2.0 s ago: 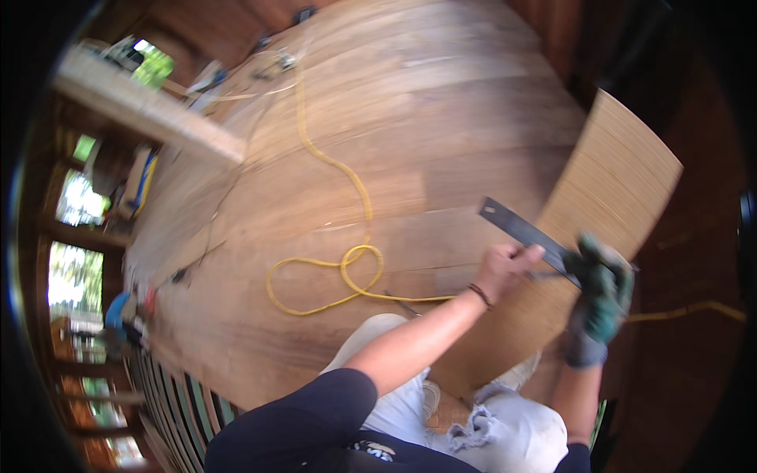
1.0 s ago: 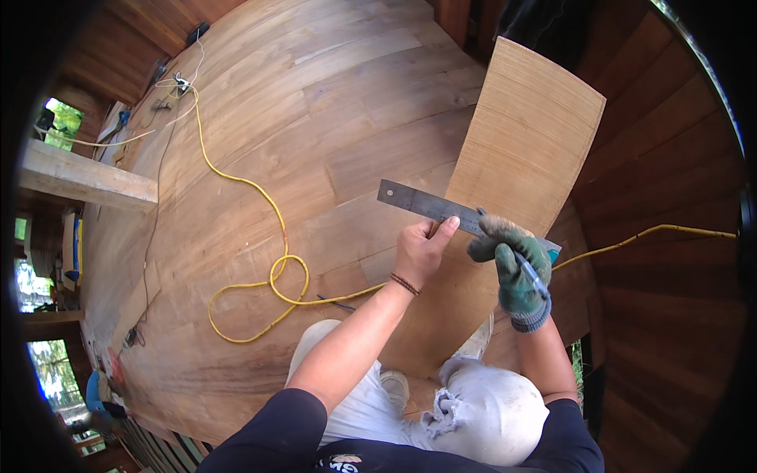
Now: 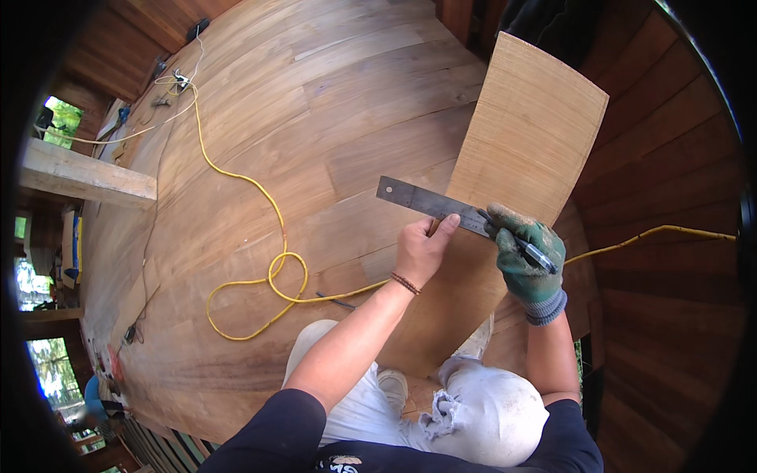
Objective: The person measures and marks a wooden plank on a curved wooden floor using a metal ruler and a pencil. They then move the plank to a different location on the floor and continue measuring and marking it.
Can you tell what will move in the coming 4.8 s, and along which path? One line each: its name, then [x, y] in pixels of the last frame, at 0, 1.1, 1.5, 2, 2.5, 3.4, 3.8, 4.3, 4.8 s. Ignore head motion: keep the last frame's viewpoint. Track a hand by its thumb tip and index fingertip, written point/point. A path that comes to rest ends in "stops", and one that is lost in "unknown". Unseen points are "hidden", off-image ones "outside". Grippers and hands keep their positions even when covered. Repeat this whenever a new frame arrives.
wide light wooden plank: [499, 199] [496, 200] [497, 208] [494, 213] stops
metal try square ruler with teal handle: [467, 218] [465, 222] [474, 227] [470, 235] [469, 227] stops
marking pen: [520, 242] [521, 257] [597, 273] [556, 284] [552, 278] [557, 271] stops
right hand: [508, 228]/[499, 211] [502, 244]/[491, 215] [591, 267]/[607, 245] [545, 270]/[554, 249] [541, 262]/[548, 243] [548, 256]/[553, 237] stops

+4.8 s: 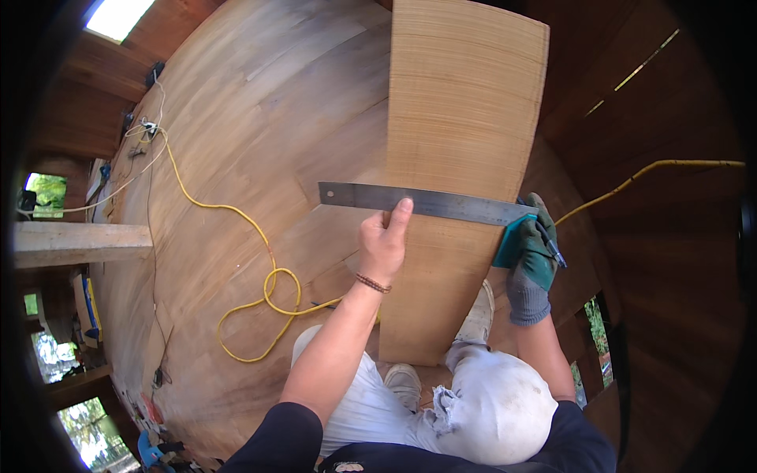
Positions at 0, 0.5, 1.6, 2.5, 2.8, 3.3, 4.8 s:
wide light wooden plank: [452, 187] [466, 186] [470, 181] [457, 188] [437, 190] [388, 173] outside
metal try square ruler with teal handle: [435, 205] [428, 208] [431, 206] [442, 205] [463, 191] [457, 222] [294, 370]
marking pen: [546, 239] [478, 248] [489, 244] [551, 242] [564, 238] [571, 216] [400, 304]
left hand: [406, 199]/[401, 232] [421, 208]/[413, 233] [424, 209]/[419, 224] [414, 203]/[413, 212] [403, 204]/[397, 207] [358, 191]/[353, 187] outside
right hand: [531, 224]/[536, 202] [446, 236]/[435, 211] [456, 229]/[434, 210] [530, 226]/[527, 208] [549, 223]/[549, 203] [569, 221]/[567, 195] [366, 310]/[373, 327]

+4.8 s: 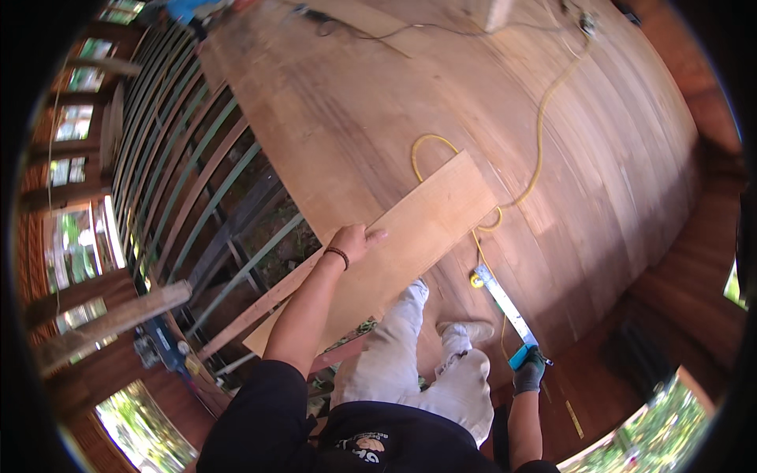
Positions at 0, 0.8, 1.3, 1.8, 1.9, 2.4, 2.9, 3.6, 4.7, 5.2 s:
wide light wooden plank: [384, 254] [333, 292] [339, 292] [344, 298] [347, 301] [359, 325] [353, 299] [345, 298] [347, 291] [348, 311]
metal try square ruler with teal handle: [506, 310] [422, 201] [427, 216] [431, 218] [432, 219] [445, 164] [407, 160] [406, 169] stops
marking pen: [542, 358] [460, 136] hidden hidden hidden hidden [431, 161] [422, 210] [451, 197] [451, 197]
left hand: [385, 233]/[363, 236] [326, 262]/[323, 274] [337, 267]/[331, 275] [343, 265]/[339, 281] [347, 269]/[341, 284] [347, 311]/[349, 324] [353, 305]/[351, 320] [346, 297]/[345, 308] [344, 300]/[345, 307] [339, 318]/[341, 320]
right hand: [536, 345]/[530, 346] [416, 143]/[416, 144] [418, 151]/[413, 146] [420, 154]/[415, 151] [420, 155]/[415, 149] [449, 159]/[448, 160] [407, 170]/[406, 171] [406, 226]/[397, 208] [382, 196]/[381, 184] [379, 210]/[379, 216]

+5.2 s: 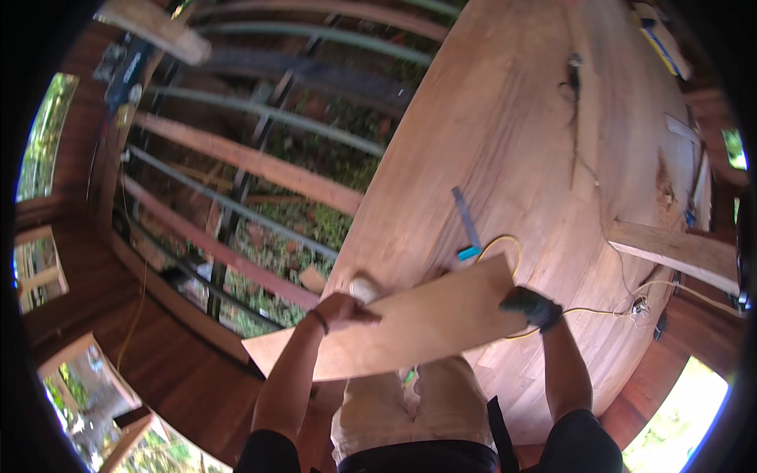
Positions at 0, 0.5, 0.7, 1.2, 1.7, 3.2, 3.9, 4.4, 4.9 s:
wide light wooden plank: [388, 329] [389, 350] [478, 351] [617, 335] [632, 283] [431, 357] [293, 429] [291, 440] [287, 441]
left hand: [375, 326]/[360, 317] [365, 321]/[346, 288] [434, 377]/[431, 336] [541, 340]/[533, 324] [578, 295]/[575, 300] [365, 385]/[365, 383] [337, 417]/[343, 414] [333, 422]/[336, 420] [334, 429]/[341, 423]
right hand: [508, 307]/[498, 305] [462, 415]/[455, 405] [461, 442]/[462, 434] [630, 355]/[616, 348] [642, 335]/[629, 315] [525, 383]/[509, 362] [323, 460]/[328, 433] [315, 460]/[316, 442] [328, 469]/[326, 450]

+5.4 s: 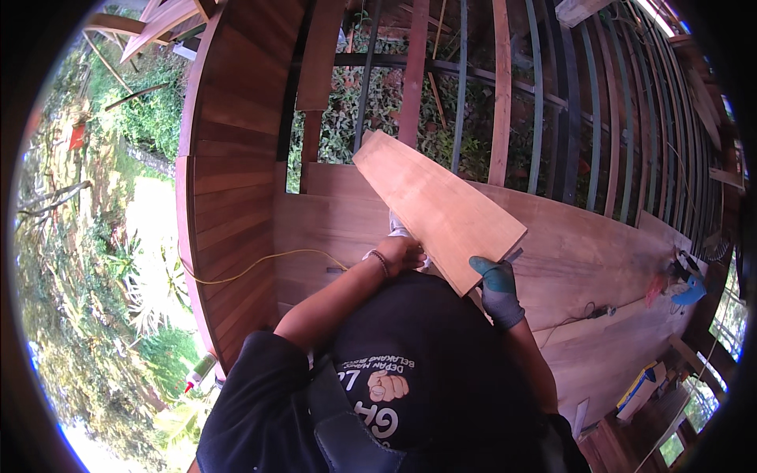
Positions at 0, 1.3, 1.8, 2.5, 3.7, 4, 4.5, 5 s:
wide light wooden plank: [435, 210] [602, 314] [634, 347] [617, 378] [585, 412] [606, 409] [621, 423] [614, 432]
left hand: [416, 238]/[421, 245] [576, 297]/[547, 321] [611, 328]/[591, 339] [603, 356]/[591, 350] [612, 346]/[613, 341] [627, 349]/[626, 345] [627, 393]/[629, 388] [618, 418]/[621, 414]
right hand: [473, 260]/[468, 248] [561, 354]/[576, 345] [602, 366]/[615, 369] [607, 385]/[604, 382] [588, 412]/[588, 411] [607, 411]/[607, 410] [617, 428]/[615, 423] [608, 449]/[609, 448]

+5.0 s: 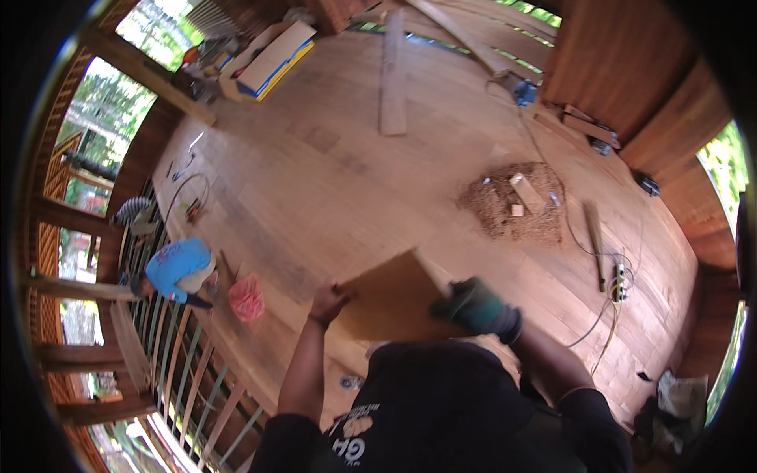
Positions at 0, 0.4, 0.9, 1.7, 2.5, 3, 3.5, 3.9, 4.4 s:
wide light wooden plank: [384, 302] [369, 133] [408, 30] outside [476, 34] [474, 46] stops
blue electric planer: [520, 91] [520, 91] [520, 91] [520, 91] [520, 91] [520, 91] [525, 90] [513, 66] [494, 57]
left hand: [355, 292]/[343, 290] [355, 135]/[339, 143] [403, 33]/[387, 26] outside [467, 36]/[466, 38] [467, 44]/[466, 46] [469, 44]/[466, 47] [466, 37]/[465, 30] [466, 38]/[467, 30]
right hand: [442, 318]/[433, 313] [433, 115]/[431, 120] [466, 46]/[463, 46] outside [488, 45]/[487, 47] [520, 70]/[525, 73] [525, 83]/[531, 86] [511, 60]/[517, 60] [493, 52]/[495, 49]

